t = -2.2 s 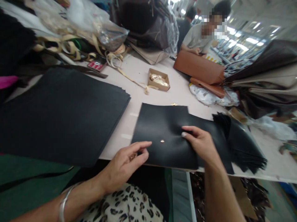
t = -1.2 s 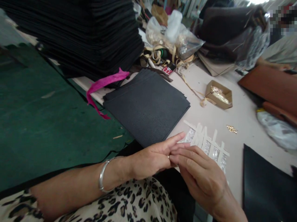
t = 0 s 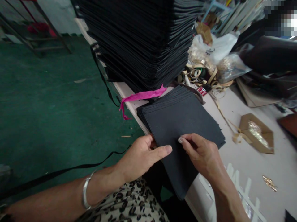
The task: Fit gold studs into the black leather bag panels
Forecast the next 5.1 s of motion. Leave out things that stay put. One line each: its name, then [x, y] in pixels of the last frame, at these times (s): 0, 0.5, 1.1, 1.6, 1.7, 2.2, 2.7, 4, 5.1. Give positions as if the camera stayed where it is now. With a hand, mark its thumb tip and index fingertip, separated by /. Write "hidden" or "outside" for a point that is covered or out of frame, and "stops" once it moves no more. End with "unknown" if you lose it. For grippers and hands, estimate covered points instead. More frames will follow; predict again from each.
black leather panel: [179, 137] [179, 141] [175, 147] [242, 202] [228, 196] [221, 194] [220, 190] [228, 196] [230, 196]
gold stud: [180, 139] [189, 143] [211, 172] hidden hidden hidden hidden hidden [245, 215]
left hand: [173, 147]/[172, 146] [175, 140]/[170, 153] [182, 161]/[175, 176] [212, 216]/[246, 206] [206, 214]/[230, 202] [198, 208]/[224, 207] [193, 208]/[220, 207] outside/[224, 211] outside/[223, 214]
right hand: [181, 140]/[179, 140] [184, 144]/[182, 143] [190, 160]/[194, 157] [270, 214]/[258, 197] [263, 217]/[255, 201] [283, 196]/[277, 188] [275, 185]/[271, 185] [237, 185]/[228, 177] [233, 190]/[229, 187]

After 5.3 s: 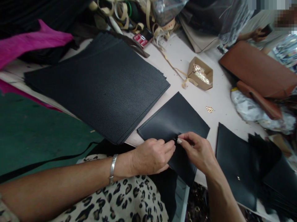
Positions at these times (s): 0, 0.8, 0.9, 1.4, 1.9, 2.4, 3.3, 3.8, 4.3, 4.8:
black leather panel: [174, 131] [173, 127] [173, 128] [178, 131] [181, 133] [190, 151] [240, 166] stops
gold stud: [175, 141] [181, 141] [182, 141] [186, 141] [199, 152] [217, 180] [284, 211] stops
left hand: [168, 164]/[174, 148] [169, 159]/[174, 149] [169, 159]/[174, 149] [167, 157]/[175, 155] [168, 157]/[178, 157] [180, 178]/[188, 179] [156, 131]/[174, 126] [147, 149]/[154, 140] [126, 153]/[137, 140] [107, 147]/[117, 135]
right hand: [181, 138]/[178, 139] [176, 139]/[176, 142] [176, 138]/[177, 141] [188, 124]/[191, 118] [191, 122]/[199, 112] [207, 132]/[205, 126] [173, 163]/[166, 151] [150, 153]/[143, 145] [134, 152]/[126, 144] [118, 152]/[111, 142]

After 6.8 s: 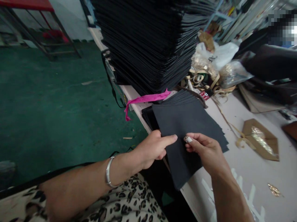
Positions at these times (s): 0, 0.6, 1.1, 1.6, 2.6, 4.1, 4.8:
black leather panel: [186, 139] [184, 136] [176, 139] [217, 159] outside [229, 205] [230, 197]
gold stud: [186, 138] [185, 137] [192, 151] [242, 203] hidden [235, 207] [235, 213]
left hand: [180, 136]/[172, 140] [179, 141]/[175, 151] unknown
right hand: [186, 138]/[185, 137] [186, 137]/[185, 136] [194, 150]/[194, 150] [248, 208]/[246, 205] outside [276, 190]/[275, 189] [242, 218]/[236, 215]

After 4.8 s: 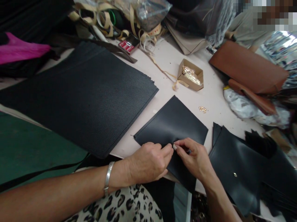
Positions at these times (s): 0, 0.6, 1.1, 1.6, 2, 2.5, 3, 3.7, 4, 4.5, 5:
black leather panel: [173, 136] [173, 136] [170, 133] [172, 134] [169, 133] [178, 140] [243, 165] stops
black leather panel: [88, 99] [88, 99] [88, 99] [88, 99] [88, 99] [88, 99] [88, 99] [88, 99] [88, 99] [88, 99] [93, 129]
gold stud: [173, 146] [170, 144] [168, 142] [169, 144] [169, 145] [174, 147] hidden hidden hidden hidden hidden
left hand: [167, 168]/[173, 151] [166, 163]/[172, 151] [164, 164]/[173, 151] [165, 164]/[173, 152] [163, 157]/[173, 151] [180, 184]/[192, 171] [159, 151]/[176, 138] [123, 135]/[146, 126] [124, 148]/[137, 128] [22, 138]/[36, 118] [3, 147]/[30, 128]
right hand: [177, 146]/[174, 146] [176, 144]/[176, 146] [176, 145]/[177, 144] [175, 143]/[176, 144] [174, 142]/[175, 141] [211, 151]/[212, 141] [230, 185]/[228, 172] [131, 173]/[124, 159] [127, 163]/[117, 161] [86, 123]/[86, 119] [81, 123]/[81, 120]

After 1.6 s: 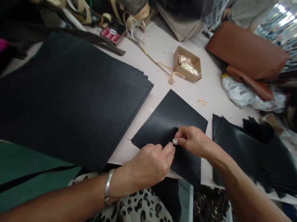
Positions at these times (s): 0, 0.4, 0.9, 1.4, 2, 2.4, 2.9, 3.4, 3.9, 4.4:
black leather panel: [172, 129] [169, 129] [179, 135] [244, 155] stops
black leather panel: [74, 102] [74, 102] [74, 102] [74, 102] [74, 102] [74, 102] [74, 102] [85, 138] [90, 138] [89, 138]
gold stud: hidden hidden hidden hidden hidden hidden [65, 140] [64, 136] [63, 143] [51, 152]
left hand: [168, 163]/[175, 150] [165, 157]/[175, 149] [185, 183]/[196, 170] [161, 161]/[178, 140] [118, 144]/[144, 130] [121, 159]/[134, 133] outside outside outside [23, 177]/[50, 179]
right hand: [176, 140]/[178, 141] [175, 140]/[176, 138] [213, 145]/[214, 134] [236, 181]/[233, 169] [132, 185]/[122, 173] [127, 175]/[115, 175] [67, 141]/[66, 135] [67, 136]/[67, 131] [55, 147]/[69, 142] [51, 152]/[56, 154]

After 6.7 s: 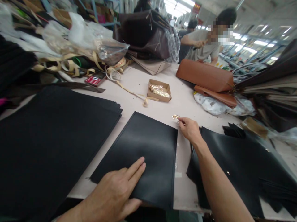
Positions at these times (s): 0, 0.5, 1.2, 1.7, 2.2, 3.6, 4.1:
black leather panel: [142, 157] [142, 155] [145, 153] [145, 150] [148, 148] [211, 171] [211, 171]
left hand: [128, 194]/[145, 168] [133, 194]/[144, 169] [137, 202]/[142, 174] [137, 202]/[142, 175] [136, 202]/[142, 175] [106, 197]/[125, 162] [88, 203]/[108, 169]
right hand: [181, 123]/[177, 120] [174, 117]/[174, 117] [155, 145]/[156, 144] [143, 165]/[143, 164] [145, 162]/[146, 165] [167, 199]/[166, 178] [94, 203]/[87, 196]

